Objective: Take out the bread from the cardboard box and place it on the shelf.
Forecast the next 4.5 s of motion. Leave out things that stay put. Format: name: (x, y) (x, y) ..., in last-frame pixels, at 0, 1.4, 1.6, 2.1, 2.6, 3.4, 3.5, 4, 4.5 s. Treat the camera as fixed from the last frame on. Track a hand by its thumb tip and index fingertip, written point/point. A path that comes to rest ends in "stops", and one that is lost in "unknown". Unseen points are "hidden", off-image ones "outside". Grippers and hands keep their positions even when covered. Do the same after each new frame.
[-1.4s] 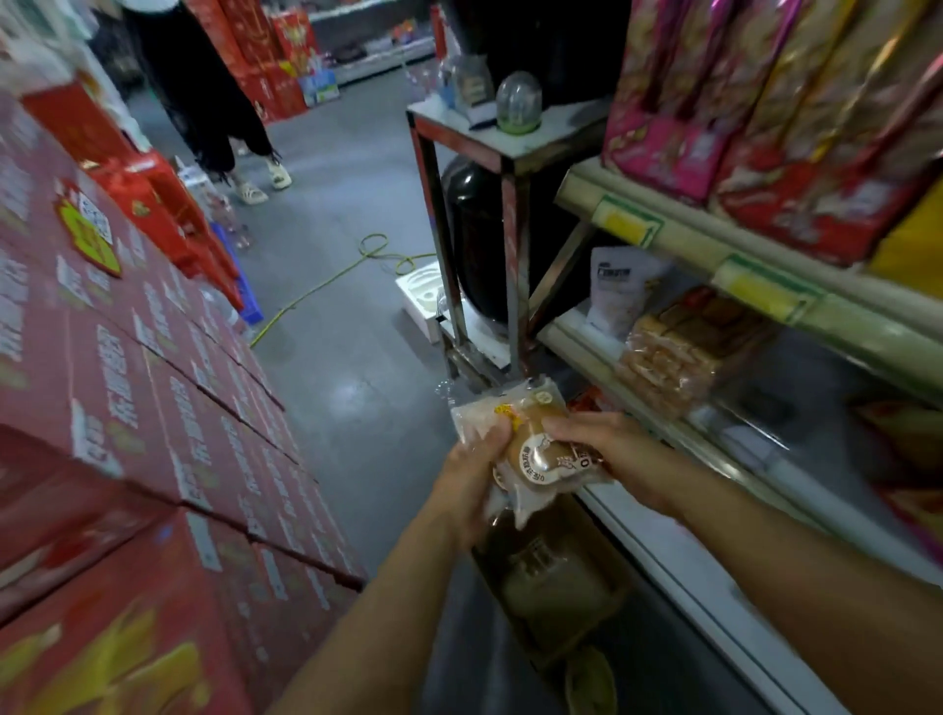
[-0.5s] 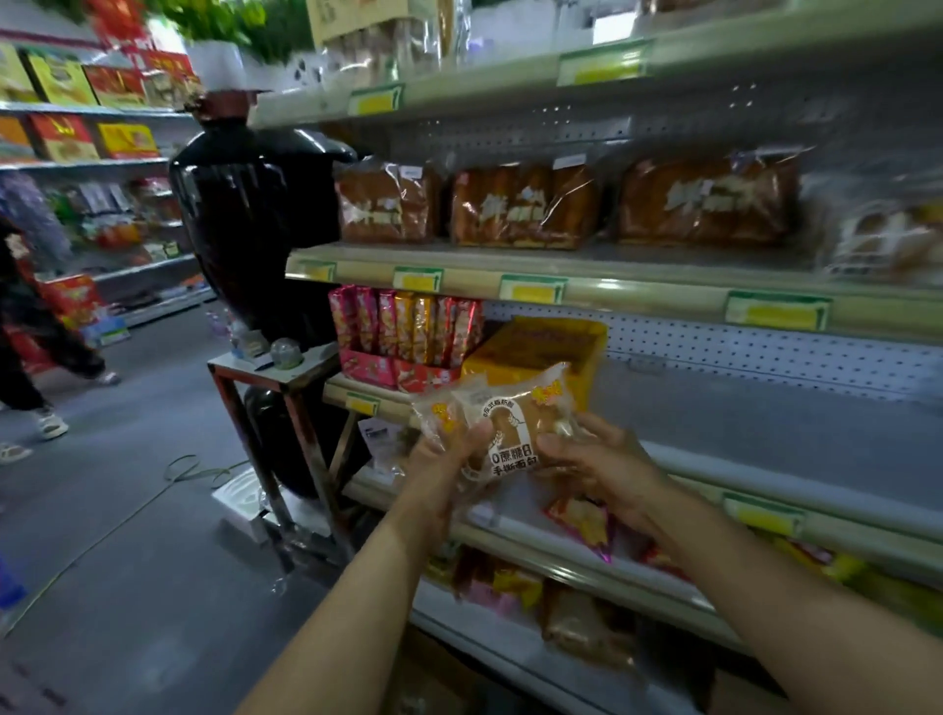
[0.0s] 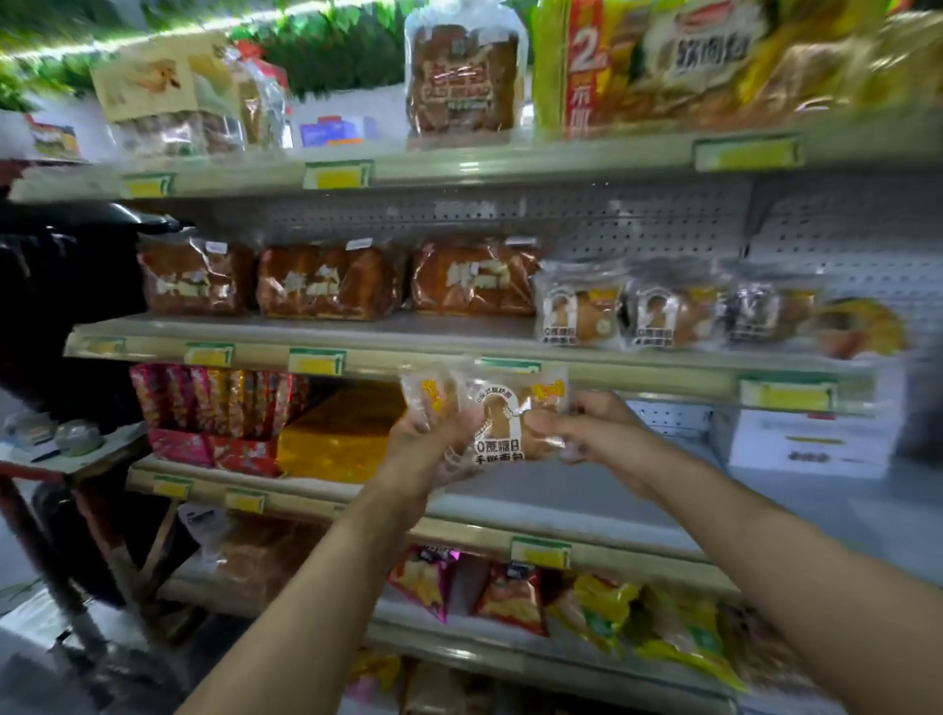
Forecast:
small clear-wrapped bread packet: (517, 417) (789, 319) (795, 320) hidden hidden hidden hidden hidden hidden
small clear-wrapped bread packet: (439, 408) (713, 307) (742, 303) (815, 298) (806, 327) (827, 314) (811, 308) hidden hidden
left hand: (490, 414)/(470, 413) (719, 330)/(703, 318) (740, 323)/(727, 301) (788, 289)/(773, 277) (787, 311)/(781, 290) (727, 290)/(725, 274) (683, 315)/(680, 301) (390, 444)/(399, 440) (83, 609)/(94, 603)
right hand: (524, 416)/(532, 418) (795, 326)/(816, 314) (804, 323)/(828, 313) (877, 280)/(873, 278) (874, 283)/(862, 286) (853, 267)/(836, 259) (796, 280)/(776, 276) (434, 406)/(426, 420) (175, 585)/(182, 601)

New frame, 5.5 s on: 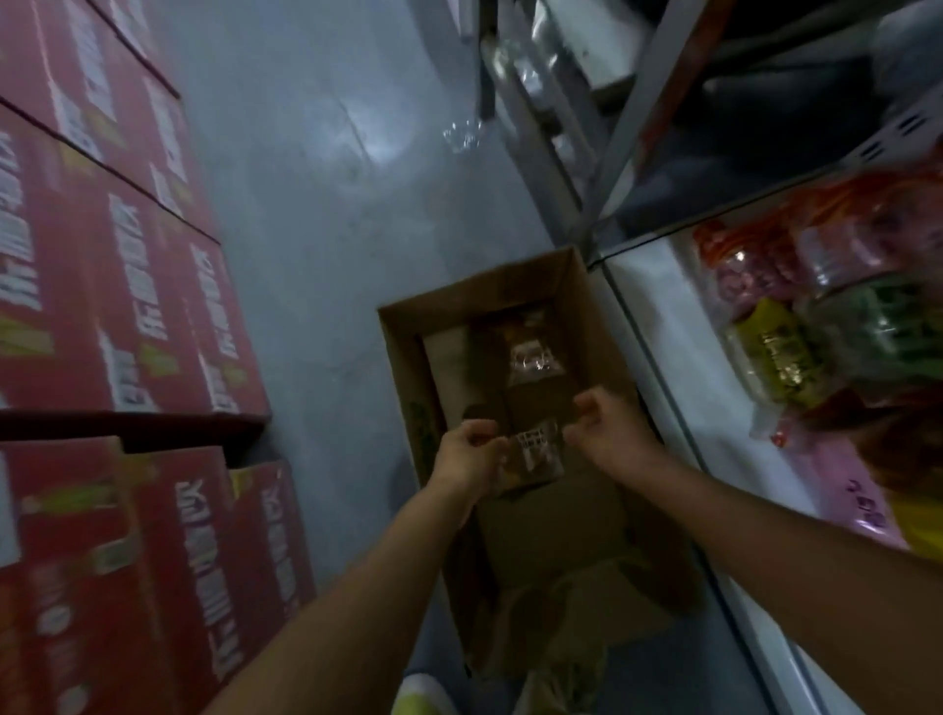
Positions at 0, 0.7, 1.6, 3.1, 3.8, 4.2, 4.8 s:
small clear-wrapped bread packet: (530, 351) (523, 347) (572, 433) hidden hidden hidden hidden
small clear-wrapped bread packet: (530, 454) (536, 451) (466, 406) hidden hidden hidden hidden
left hand: (503, 441)/(495, 424) (521, 471)/(511, 428) (514, 399)/(525, 396) unknown
right hand: (561, 430)/(569, 400) (505, 354)/(532, 327) (558, 412)/(589, 306) unknown

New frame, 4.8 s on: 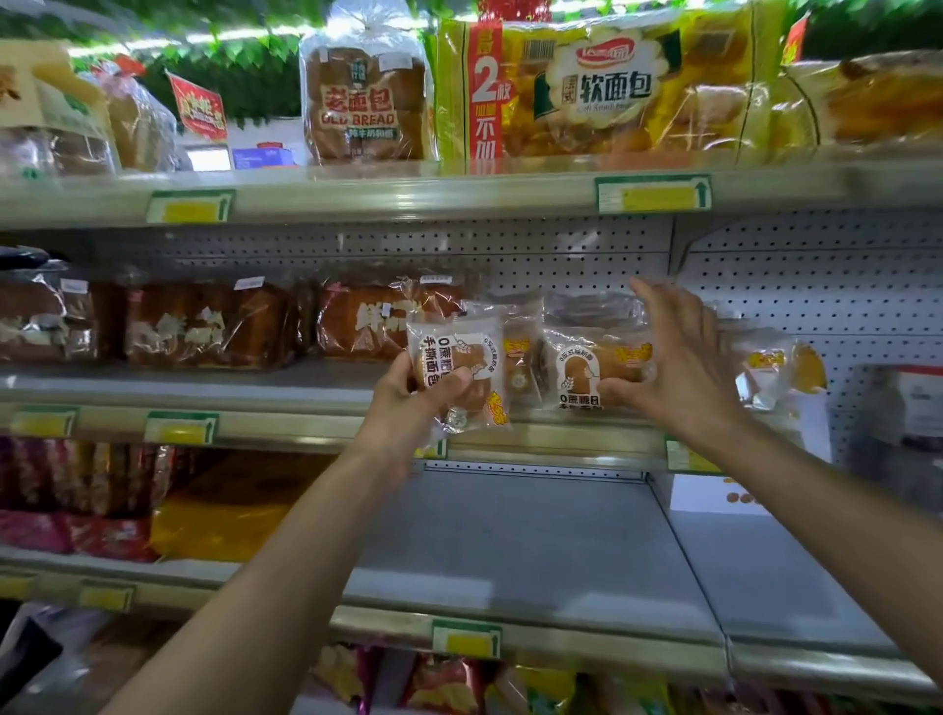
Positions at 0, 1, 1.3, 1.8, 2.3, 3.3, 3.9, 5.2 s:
small clear-wrapped bread packet: (460, 373) (451, 339) (452, 347) (471, 334) (467, 365) (508, 366) (510, 366) (495, 369)
left hand: (471, 373)/(454, 355) (449, 350)/(436, 339) (452, 365)/(438, 360) (461, 363)/(443, 344) (452, 379)/(443, 353) (520, 390)/(512, 326) (526, 385)/(510, 323) (659, 710)/outside
right hand: (596, 382)/(630, 281) (574, 385)/(574, 330) (583, 385)/(583, 327) (509, 360)/(543, 273) (480, 369)/(474, 335) (566, 384)/(590, 328) (563, 383)/(581, 321) outside/(789, 709)

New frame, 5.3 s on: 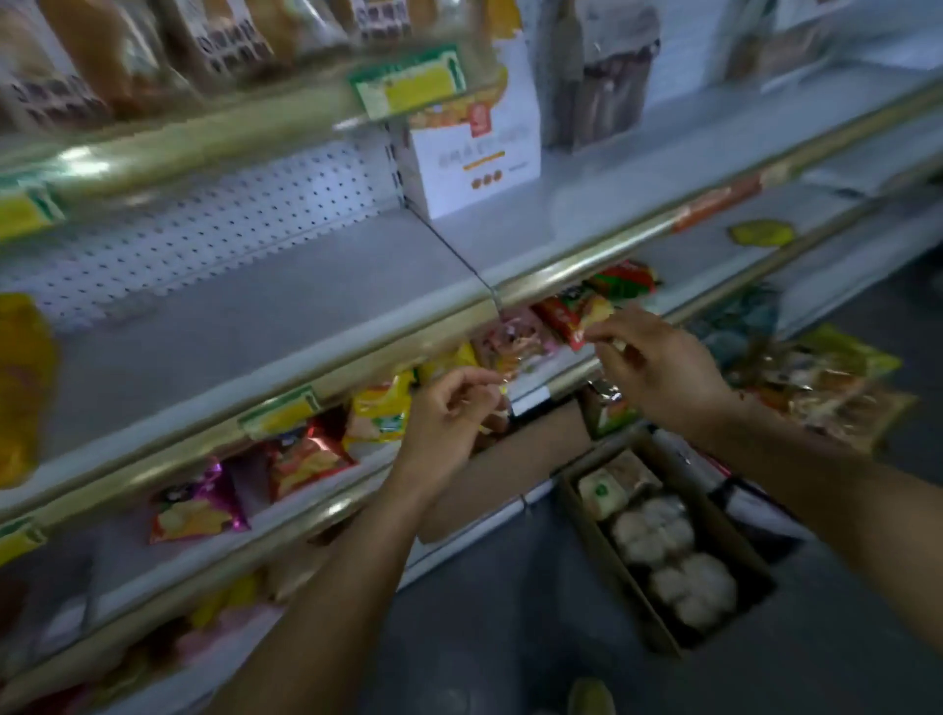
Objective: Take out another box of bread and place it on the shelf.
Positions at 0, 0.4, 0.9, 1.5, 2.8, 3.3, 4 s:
large bagged Old Bread loaf: (695, 590) (695, 590) (695, 590) (698, 591) (773, 540) (734, 654) outside
left hand: (490, 392)/(503, 386) (613, 482)/(625, 480) (699, 584)/(703, 580) (672, 596)/(674, 600) (699, 472)/(684, 437) (735, 381)/(685, 447) unknown
right hand: (600, 346)/(587, 338) (750, 454)/(740, 458) (781, 571)/(764, 562) (720, 599)/(709, 591) (753, 443)/(779, 454) (716, 394)/(687, 310) (440, 410)/(644, 546)

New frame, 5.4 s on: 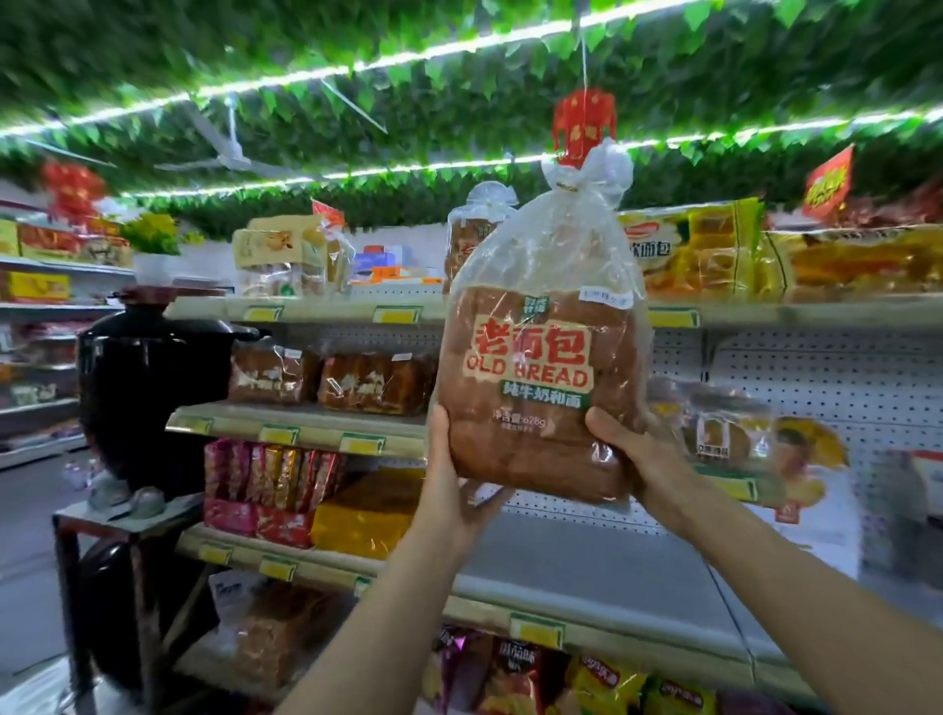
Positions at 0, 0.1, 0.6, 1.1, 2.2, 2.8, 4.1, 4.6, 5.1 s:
large bagged Old Bread loaf: (542, 361) (537, 340) (473, 224) (457, 200) (481, 238) stops
left hand: (445, 399)/(477, 419) (447, 371)/(445, 389) (435, 248)/(441, 275) (423, 214)/(440, 238) (453, 243)/(448, 259) (519, 318)/(529, 319) outside outside outside
right hand: (584, 424)/(584, 383) (575, 392)/(579, 359) (498, 252)/(523, 242) (468, 220)/(485, 220) (497, 255)/(512, 261) (565, 286)/(562, 292) outside outside outside

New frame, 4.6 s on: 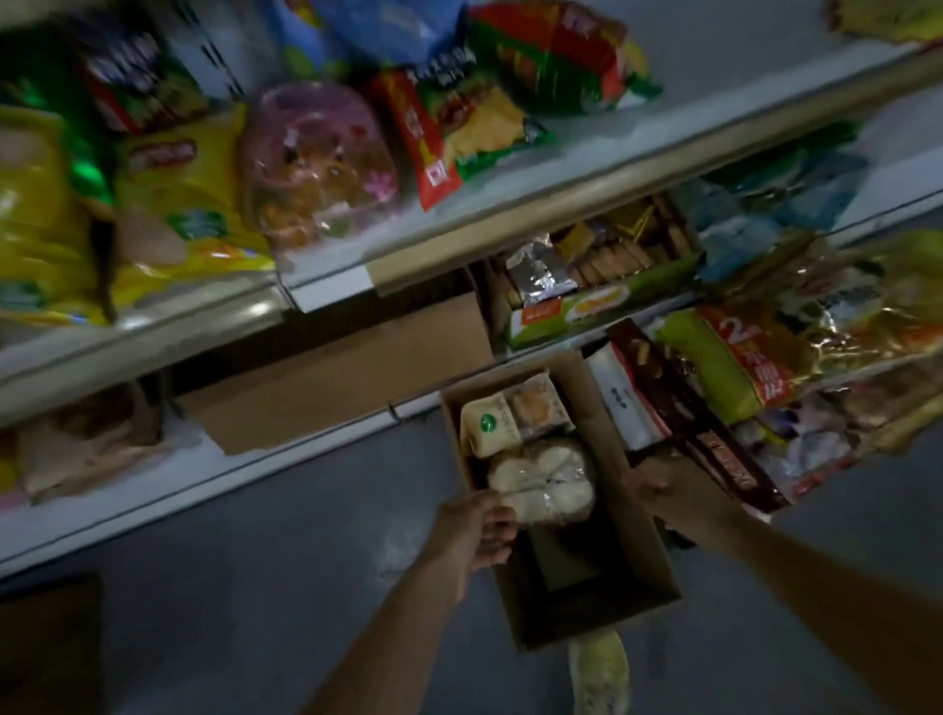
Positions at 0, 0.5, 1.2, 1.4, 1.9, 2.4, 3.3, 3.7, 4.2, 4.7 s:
large bagged Old Bread loaf: (542, 484) (544, 484) (541, 503) (524, 507) hidden hidden hidden hidden hidden hidden
left hand: (498, 495)/(508, 508) (531, 500)/(509, 482) (501, 491)/(498, 486) (477, 468)/(470, 456) unknown
right hand: (629, 485)/(634, 500) (553, 500)/(568, 449) (584, 496)/(570, 472) (538, 475)/(548, 437) unknown

